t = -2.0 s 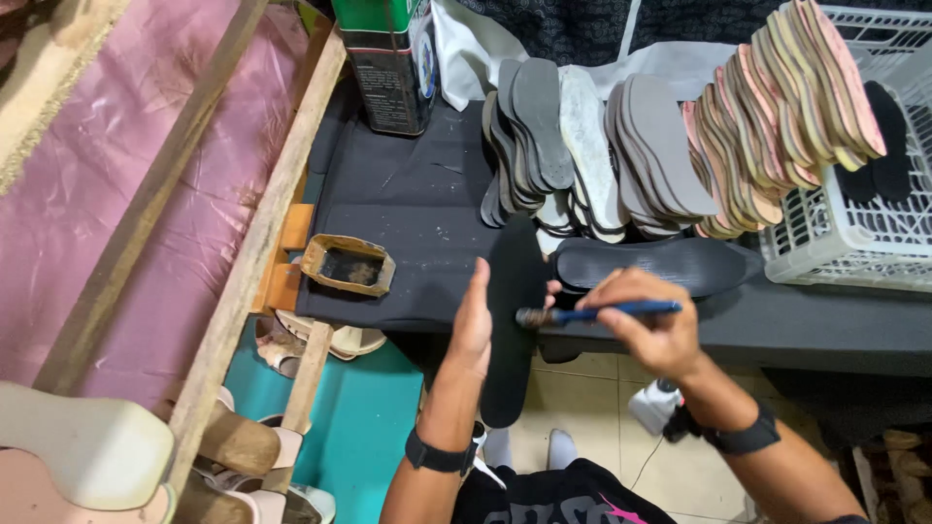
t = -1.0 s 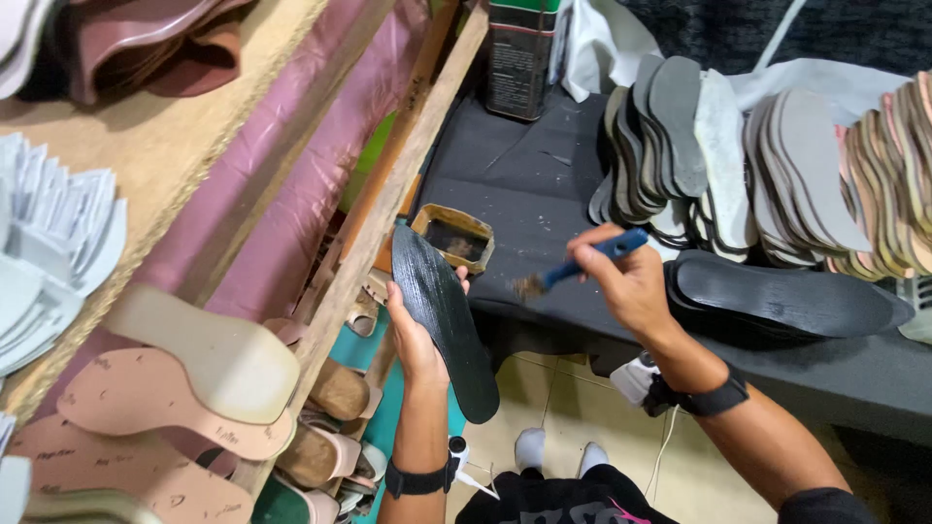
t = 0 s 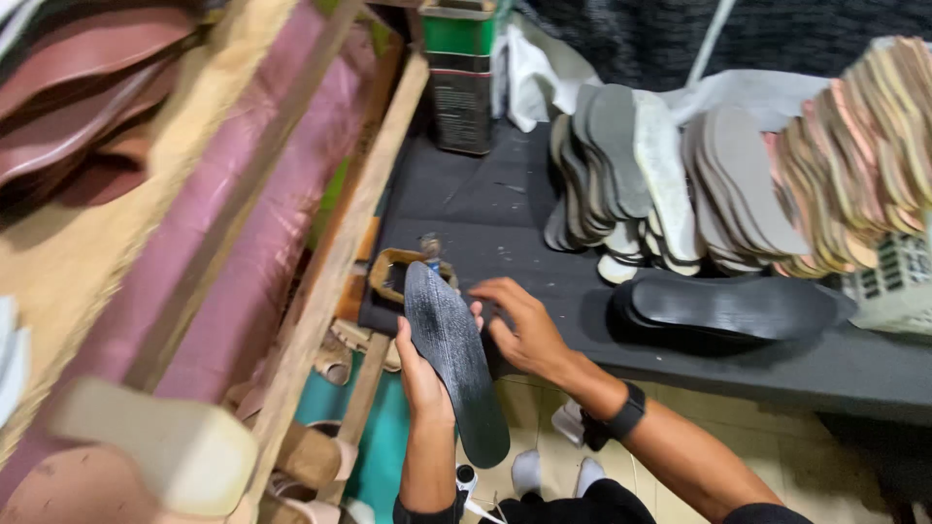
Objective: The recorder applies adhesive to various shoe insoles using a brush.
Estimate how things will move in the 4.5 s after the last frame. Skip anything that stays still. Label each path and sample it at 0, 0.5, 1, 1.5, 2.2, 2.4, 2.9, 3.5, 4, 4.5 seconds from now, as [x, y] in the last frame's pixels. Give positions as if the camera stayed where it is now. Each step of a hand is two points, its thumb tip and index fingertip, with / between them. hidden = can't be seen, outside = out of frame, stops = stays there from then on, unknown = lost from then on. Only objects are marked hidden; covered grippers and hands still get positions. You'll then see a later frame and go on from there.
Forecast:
black pointed insole: [456, 361] [745, 375] outside outside outside outside outside outside [898, 269] [921, 261]
left hand: [399, 317]/[447, 293] [678, 305]/[724, 322] outside outside outside outside outside outside outside outside
right hand: [494, 318]/[475, 292] [777, 371]/[759, 342] outside outside outside outside outside [929, 246]/[915, 246] [891, 268]/[890, 273] [910, 229]/[892, 229]

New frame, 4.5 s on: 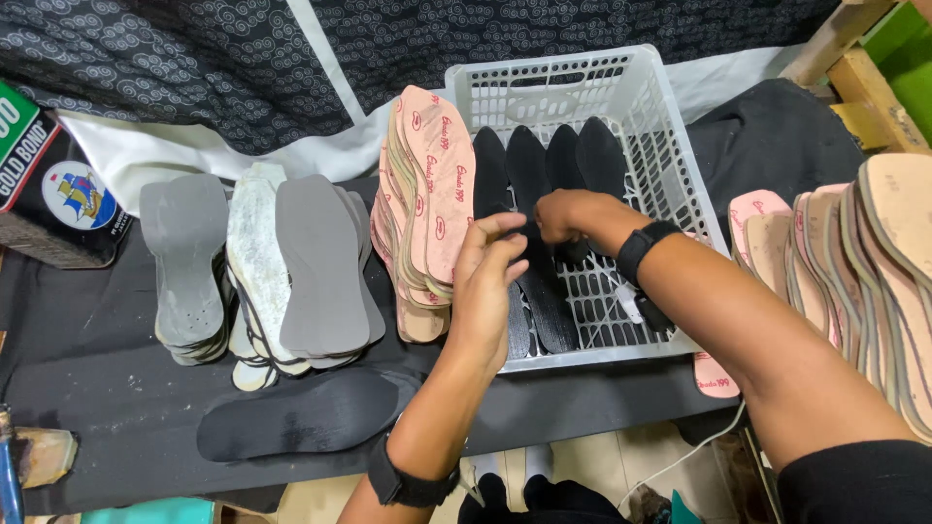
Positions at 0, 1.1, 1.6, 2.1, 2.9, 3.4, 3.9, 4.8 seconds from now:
black pointed insole: [306, 415] [306, 415] [306, 415] [306, 415] [306, 415] [303, 415] [298, 414] [109, 464]
left hand: [512, 240]/[518, 219] [487, 261]/[501, 243] [486, 268]/[501, 253] [455, 307]/[471, 294] [138, 516]/[145, 499] [239, 459]/[204, 409] [238, 452]/[196, 409] outside
right hand: [553, 233]/[548, 231] [505, 234]/[506, 198] [501, 240]/[536, 199] [525, 214]/[541, 177] [440, 454]/[441, 421] [356, 421]/[378, 386] [349, 421]/[372, 379] [102, 485]/[106, 459]

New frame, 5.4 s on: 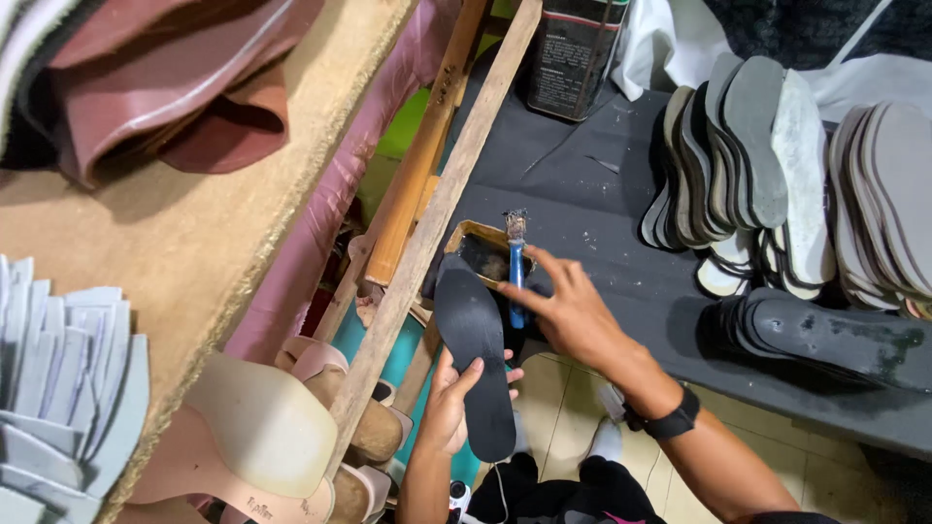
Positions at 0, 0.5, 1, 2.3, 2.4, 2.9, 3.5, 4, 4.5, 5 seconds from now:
blue-handled glue brush: [515, 269] [538, 247] [518, 260] [634, 292] [655, 290] [767, 418] [823, 520] [840, 504] outside outside
black pointed insole: [476, 354] [457, 340] [455, 341] [536, 341] [556, 334] [642, 381] [694, 414] [744, 450] [723, 451] [696, 436]
left hand: [480, 359]/[478, 329] [462, 342]/[454, 305] [456, 334]/[457, 303] [506, 322]/[562, 322] [528, 325]/[582, 326] [599, 352]/[662, 341] [635, 385]/[691, 384] [668, 399]/[759, 386] [649, 417]/[734, 388] [646, 401]/[711, 389]
right hand: [547, 314]/[507, 283] [540, 272]/[535, 258] [523, 264]/[523, 252] [639, 305]/[648, 288] [662, 312]/[673, 295] [777, 455]/[796, 449] outside outside outside outside

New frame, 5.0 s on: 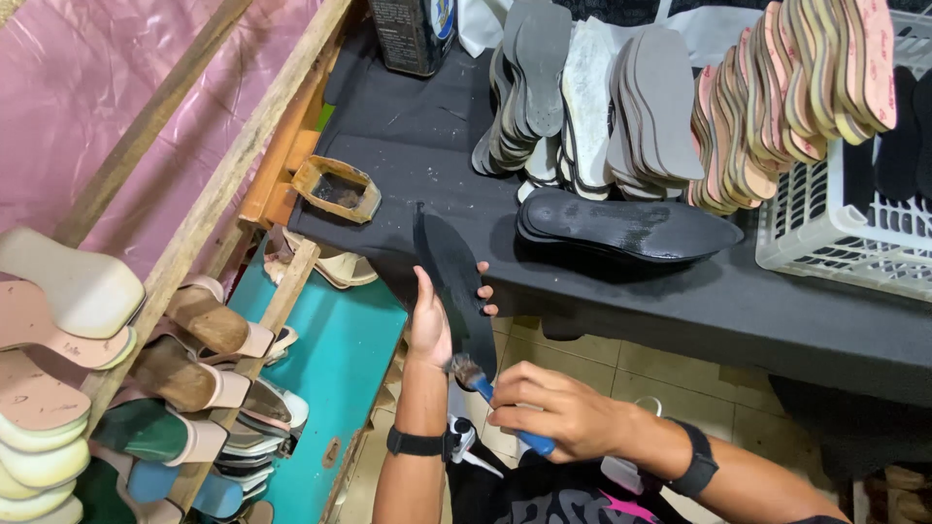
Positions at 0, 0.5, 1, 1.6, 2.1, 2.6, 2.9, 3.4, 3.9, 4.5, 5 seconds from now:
blue-handled glue brush: [499, 405] [483, 379] [491, 364] [518, 358] [495, 404] [484, 400] [491, 356] [499, 358] [486, 367] [513, 327] [505, 354]
black pointed insole: [457, 295] [459, 287] [463, 280] [447, 284] [434, 275] [414, 273] [413, 271] [412, 273] [418, 278] [443, 289] [450, 295]
left hand: [411, 267]/[469, 256] [422, 249]/[483, 254] [427, 245]/[485, 245] [409, 248]/[465, 241] [393, 245]/[456, 232] [369, 250]/[421, 225] [368, 251]/[422, 225] [363, 257]/[418, 229] [373, 257]/[430, 230] [394, 268]/[460, 247] [404, 270]/[475, 256]
right hand: [520, 444]/[493, 420] [497, 412]/[475, 388] [495, 385]/[488, 371] [514, 384]/[511, 366] [501, 428]/[489, 415] [486, 415]/[479, 407] [488, 372]/[487, 362] [506, 370]/[500, 364] [497, 389]/[489, 372] [512, 338]/[511, 328] [508, 367]/[505, 358]

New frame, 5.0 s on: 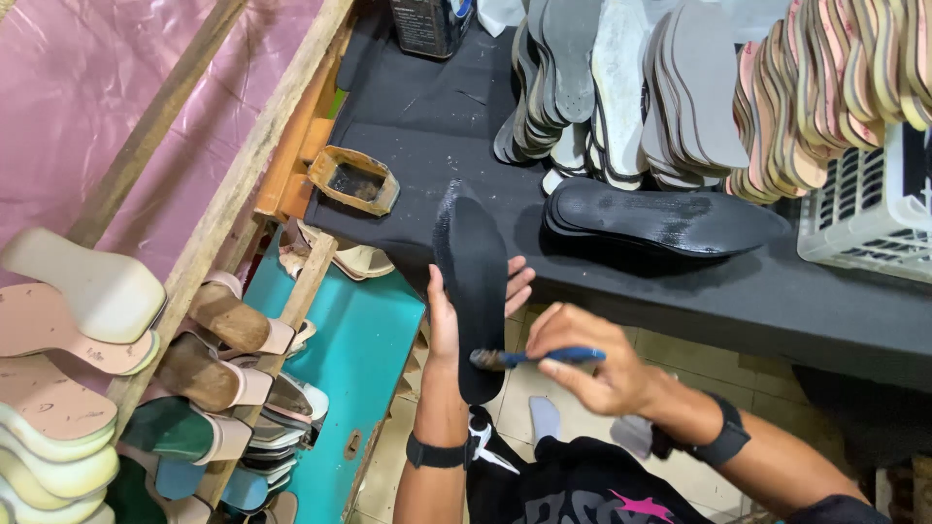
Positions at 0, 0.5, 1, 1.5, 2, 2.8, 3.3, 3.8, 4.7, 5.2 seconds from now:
blue-handled glue brush: [537, 357] [561, 265] [563, 302] [548, 367] [584, 282] [591, 266] [585, 300] [584, 338] [577, 298] [544, 380]
black pointed insole: [473, 291] [487, 307] [487, 315] [479, 318] [502, 330] [504, 339] [497, 339] [501, 341] [510, 351] [501, 335]
left hand: [425, 265]/[498, 250] [445, 279]/[512, 265] [445, 279]/[511, 267] [440, 281]/[494, 268] [468, 296]/[521, 291] [475, 300]/[528, 299] [470, 297]/[524, 301] [477, 299]/[526, 304] [486, 306]/[534, 307] [467, 286]/[520, 277]
right hand: [541, 371]/[538, 361] [565, 276]/[560, 265] [573, 328]/[559, 318] [549, 392]/[545, 381] [583, 295]/[584, 284] [589, 291]/[585, 278] [585, 322]/[582, 310] [591, 353]/[579, 343] [574, 316]/[570, 305] [550, 407]/[538, 394]

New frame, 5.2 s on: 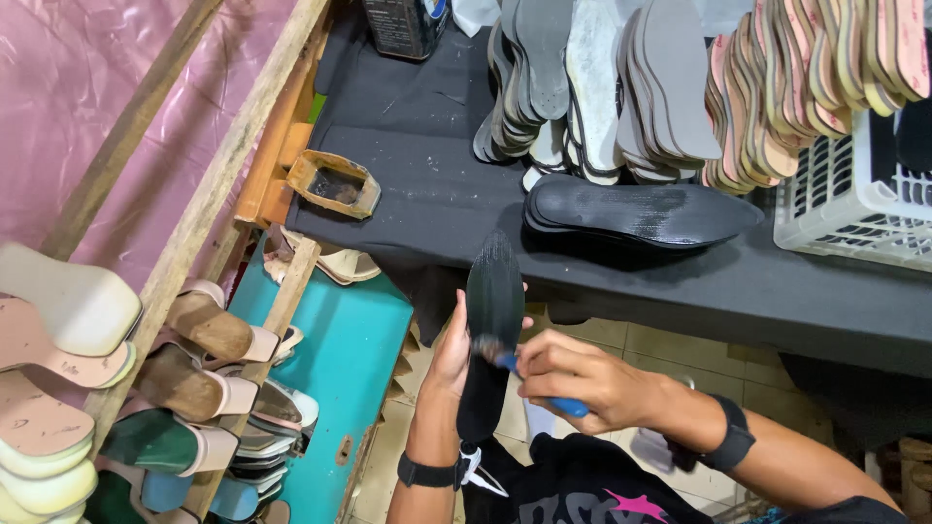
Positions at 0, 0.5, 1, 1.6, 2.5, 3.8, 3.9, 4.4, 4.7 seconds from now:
blue-handled glue brush: [530, 377] [566, 272] [555, 277] [496, 287] [450, 246] [355, 275] [363, 209] [321, 186] [322, 195]
black pointed insole: [489, 335] [502, 337] [488, 319] [450, 300] [409, 292] [340, 288] [333, 297] [322, 302] [322, 302]
left hand: [454, 287]/[507, 276] [467, 293]/[527, 289] [455, 276]/[516, 277] [425, 241]/[486, 253] [381, 242]/[441, 250] [299, 254]/[351, 244] [294, 260]/[346, 251] [280, 267]/[331, 254] [279, 264]/[333, 252]
right hand: [537, 403]/[524, 390] [574, 297]/[564, 275] [553, 288]/[548, 278] [503, 294]/[498, 286] [446, 259]/[449, 246] [360, 272]/[358, 265] [361, 218]/[360, 209] [337, 220]/[301, 194] [354, 245]/[315, 207]

